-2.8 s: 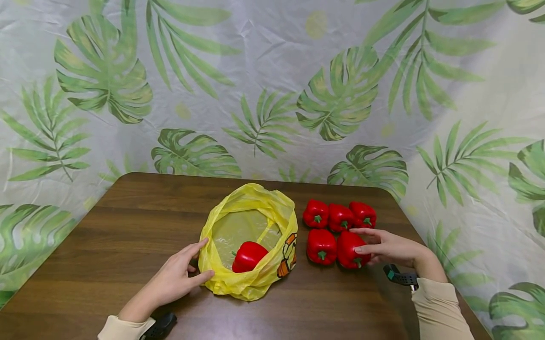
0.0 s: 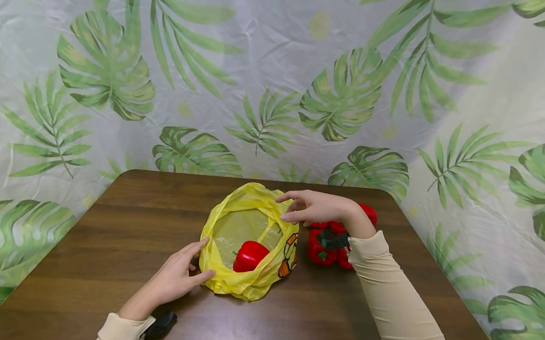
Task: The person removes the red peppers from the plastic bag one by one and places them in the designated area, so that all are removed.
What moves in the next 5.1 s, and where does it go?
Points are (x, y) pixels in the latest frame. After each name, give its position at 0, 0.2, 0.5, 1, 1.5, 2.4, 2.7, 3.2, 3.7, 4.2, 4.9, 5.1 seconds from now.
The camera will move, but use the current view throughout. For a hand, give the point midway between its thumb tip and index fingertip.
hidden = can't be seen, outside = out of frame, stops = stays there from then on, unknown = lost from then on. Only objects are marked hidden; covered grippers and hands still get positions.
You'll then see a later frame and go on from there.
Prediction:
red bell pepper: (250, 256) (250, 256) (250, 256) (250, 256) (250, 256) (249, 255) (249, 255) (247, 252) (244, 245) (244, 244) (238, 244) (237, 244)
right hand: (281, 209) (269, 216) (256, 225) (248, 237) (246, 245) (246, 245) (246, 246) (242, 241) (241, 232) (248, 232) (244, 228) (241, 225)

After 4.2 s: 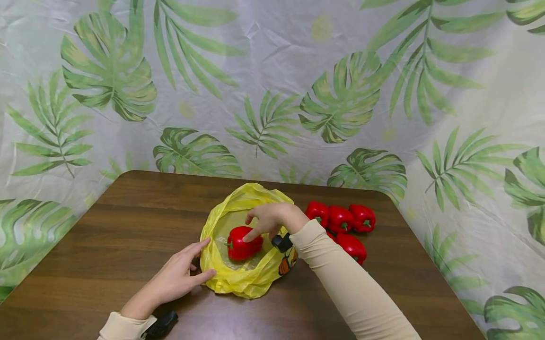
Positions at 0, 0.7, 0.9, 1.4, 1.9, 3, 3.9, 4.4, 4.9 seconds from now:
red bell pepper: (244, 244) (238, 244) (238, 244) (237, 245) (236, 245) (236, 246) (246, 234) (262, 223) (277, 218)
left hand: (219, 254) (219, 254) (219, 254) (219, 254) (219, 254) (218, 245) (215, 245) (210, 242) (210, 242)
right hand: (249, 232) (244, 229) (242, 225) (237, 232) (236, 233) (236, 235) (246, 222) (262, 212) (276, 205)

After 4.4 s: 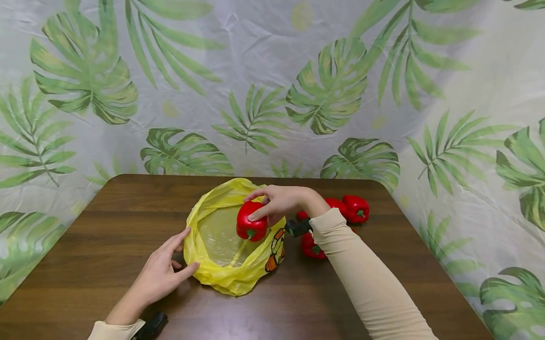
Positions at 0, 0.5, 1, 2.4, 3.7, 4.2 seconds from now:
red bell pepper: (252, 221) (266, 215) (295, 212) (355, 222) (377, 235) (376, 241)
right hand: (251, 210) (266, 202) (295, 201) (359, 209) (378, 219) (376, 226)

